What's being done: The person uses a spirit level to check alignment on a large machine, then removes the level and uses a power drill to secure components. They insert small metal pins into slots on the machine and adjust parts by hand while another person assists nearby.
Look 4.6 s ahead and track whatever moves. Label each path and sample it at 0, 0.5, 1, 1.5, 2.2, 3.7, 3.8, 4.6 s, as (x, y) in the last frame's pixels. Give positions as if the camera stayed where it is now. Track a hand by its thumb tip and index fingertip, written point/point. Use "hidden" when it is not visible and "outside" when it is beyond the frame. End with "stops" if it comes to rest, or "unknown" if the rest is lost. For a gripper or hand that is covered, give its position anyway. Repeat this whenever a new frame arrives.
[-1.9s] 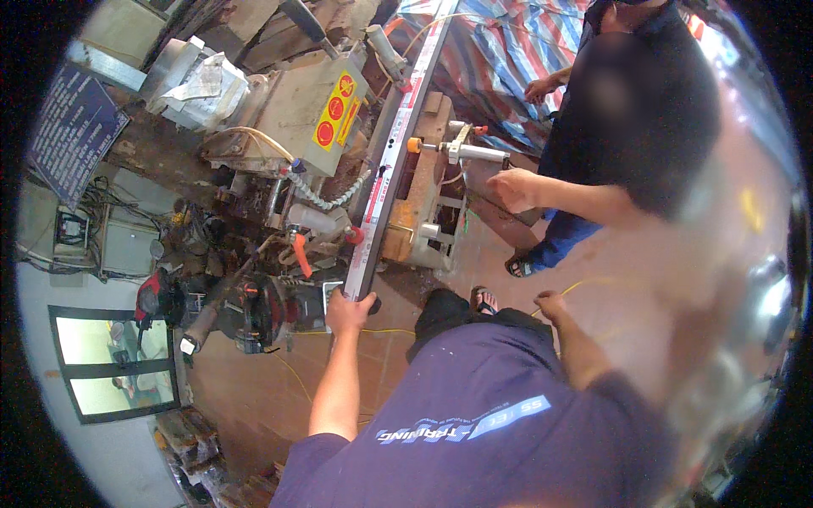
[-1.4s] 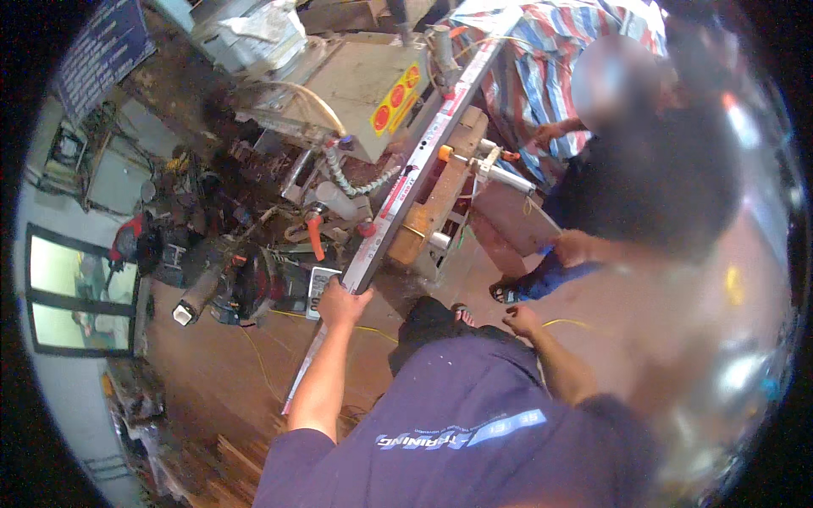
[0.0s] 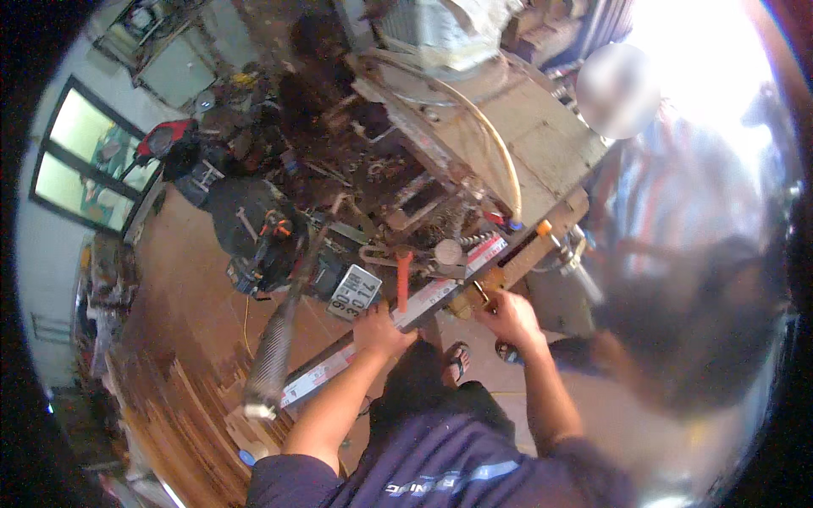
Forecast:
left hand: (414, 332)/(384, 305) (418, 331)/(392, 299) (405, 350)/(393, 302) (404, 352)/(394, 303) (283, 375)/(292, 362) (267, 215)/(269, 206) (270, 216)/(272, 206) (275, 219)/(278, 207)
right hand: (476, 311)/(489, 281) (597, 258)/(593, 232) outside (368, 387)/(382, 359) (245, 367)/(266, 352) (219, 279)/(247, 267) (215, 278)/(243, 264) (291, 291)/(319, 291)

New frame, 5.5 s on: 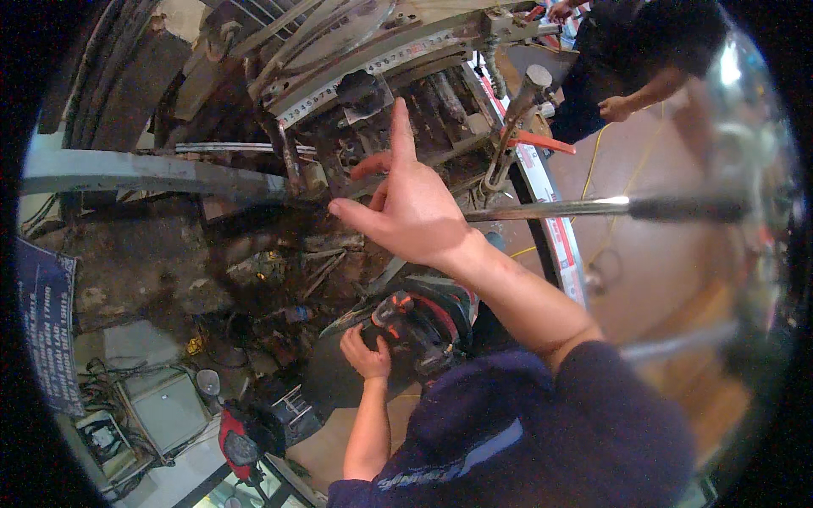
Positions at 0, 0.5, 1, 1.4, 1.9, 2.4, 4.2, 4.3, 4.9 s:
left hand: (379, 334)/(359, 325) (382, 337)/(360, 327) (383, 336)/(360, 327) (383, 336)/(360, 327) (384, 336)/(360, 327) (383, 335)/(361, 327) (355, 299)/(335, 287) (358, 309)/(342, 295) (386, 333)/(359, 318)
right hand: (342, 210)/(414, 108) (343, 217)/(414, 109) (341, 217)/(414, 109) (341, 217)/(412, 108) (341, 216)/(414, 107) (339, 215)/(414, 107) (478, 441)/(487, 422) (489, 449)/(499, 433) (546, 415)/(572, 396)

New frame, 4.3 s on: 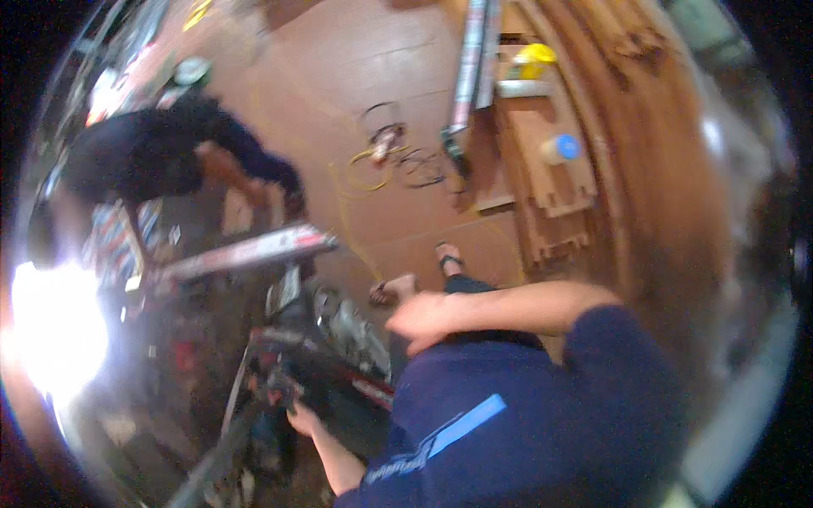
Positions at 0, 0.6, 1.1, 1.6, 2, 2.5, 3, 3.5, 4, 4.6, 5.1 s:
thin metal hex key: hidden hidden hidden hidden hidden hidden hidden (188, 234) (200, 257) (229, 304) (226, 359)
small metal pin with collar: hidden hidden hidden hidden hidden hidden hidden hidden hidden (246, 369) (222, 388)
left hand: (294, 399)/(289, 404) (317, 386)/(301, 401) (325, 383)/(306, 400) (329, 382)/(310, 400) (343, 392)/(326, 411) (363, 403)/(350, 422) (301, 398)/(289, 415) (289, 394)/(277, 411) (315, 402)/(301, 416) (247, 374)/(242, 371) (236, 385)/(238, 387)
right hand: (417, 350)/(407, 330) (382, 278)/(361, 243) (322, 244)/(288, 204) (281, 260)/(253, 243) (249, 283)/(255, 269) (256, 277)/(260, 265) (172, 257)/(171, 256) (190, 229)/(185, 231) (177, 226)/(180, 220) (221, 286)/(217, 290) (210, 383)/(202, 390)

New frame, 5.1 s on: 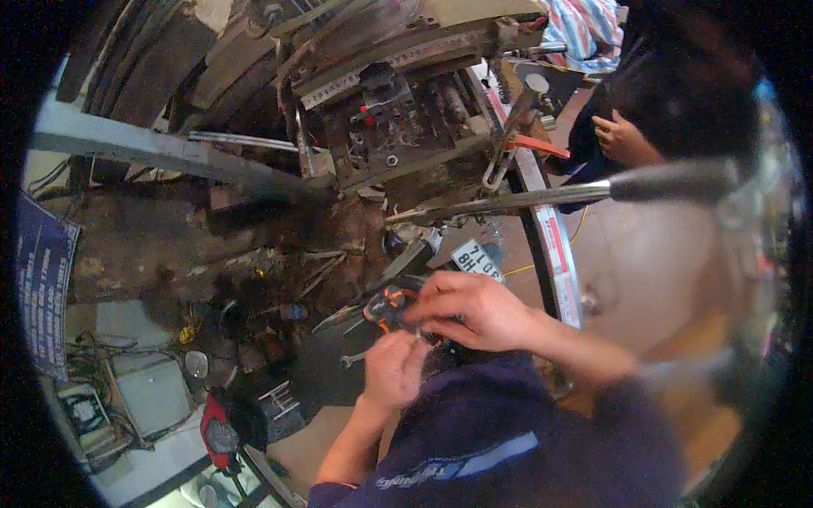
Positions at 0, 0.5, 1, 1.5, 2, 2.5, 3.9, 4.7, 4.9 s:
thin metal hex key: (454, 318) (374, 308) (366, 281) (374, 160) (364, 150) (380, 146) hidden hidden hidden
small metal pin with collar: (419, 334) (397, 306) (379, 257) (397, 138) (387, 133) (398, 131) (408, 113) stops
left hand: (427, 348)/(422, 346) (373, 332)/(375, 324) (360, 291)/(355, 280) (359, 166)/(352, 164) (356, 149)/(348, 148) (377, 148)/(368, 143) (400, 114)/(395, 108) (395, 129)/(381, 132) (399, 125)/(384, 130)
right hand: (430, 327)/(413, 311) (382, 309)/(379, 316) (374, 259)/(366, 273) (400, 142)/(388, 154) (392, 134)/(381, 145) (406, 135)/(393, 146) (417, 113)/(403, 127) (411, 108)/(397, 118) (411, 105)/(400, 124)

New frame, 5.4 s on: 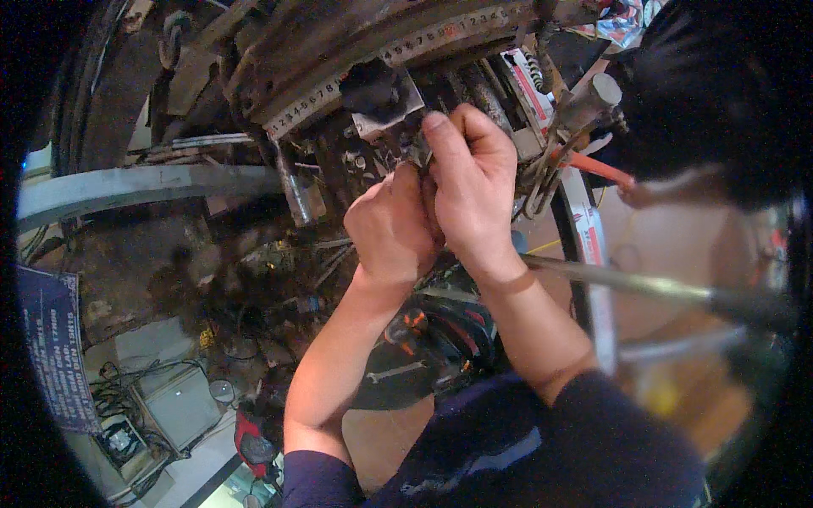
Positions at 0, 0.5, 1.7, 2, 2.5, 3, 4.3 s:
thin metal hex key: hidden (423, 180) (338, 164) (340, 167) hidden hidden (390, 174)
small metal pin with collar: (428, 117) (433, 141) (378, 146) (379, 145) (378, 146) (375, 144) (405, 145)
left hand: (432, 178)/(416, 187) (406, 195)/(402, 192) (344, 165)/(330, 156) (345, 169)/(332, 158) (366, 166)/(343, 176) (365, 159)/(347, 171) (405, 163)/(394, 157)
right hand: (431, 115)/(443, 157) (436, 142)/(431, 156) (391, 144)/(368, 168) (383, 148)/(357, 170) (385, 144)/(368, 171) (386, 141)/(371, 171) (411, 147)/(410, 153)

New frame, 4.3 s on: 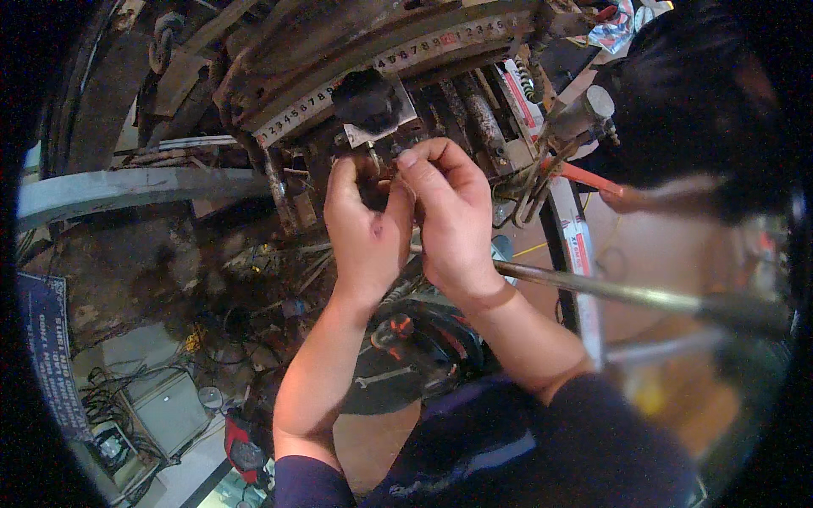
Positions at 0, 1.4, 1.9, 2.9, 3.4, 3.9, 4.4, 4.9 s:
thin metal hex key: (381, 183) (299, 172) hidden hidden hidden hidden hidden hidden
left hand: (396, 172)/(385, 166) (296, 149)/(334, 149) (242, 134)/(313, 139) (269, 124)/(306, 128) (281, 111)/(312, 140) (301, 89)/(316, 138) (295, 94)/(321, 125) (282, 113)/(316, 132)
right hand: (404, 157)/(402, 163) (404, 106)/(412, 105) (413, 117)/(421, 107) (409, 115)/(414, 110) (433, 175)/(435, 151) (477, 379)/(483, 361) (567, 192)/(529, 212) (583, 74)/(532, 95)

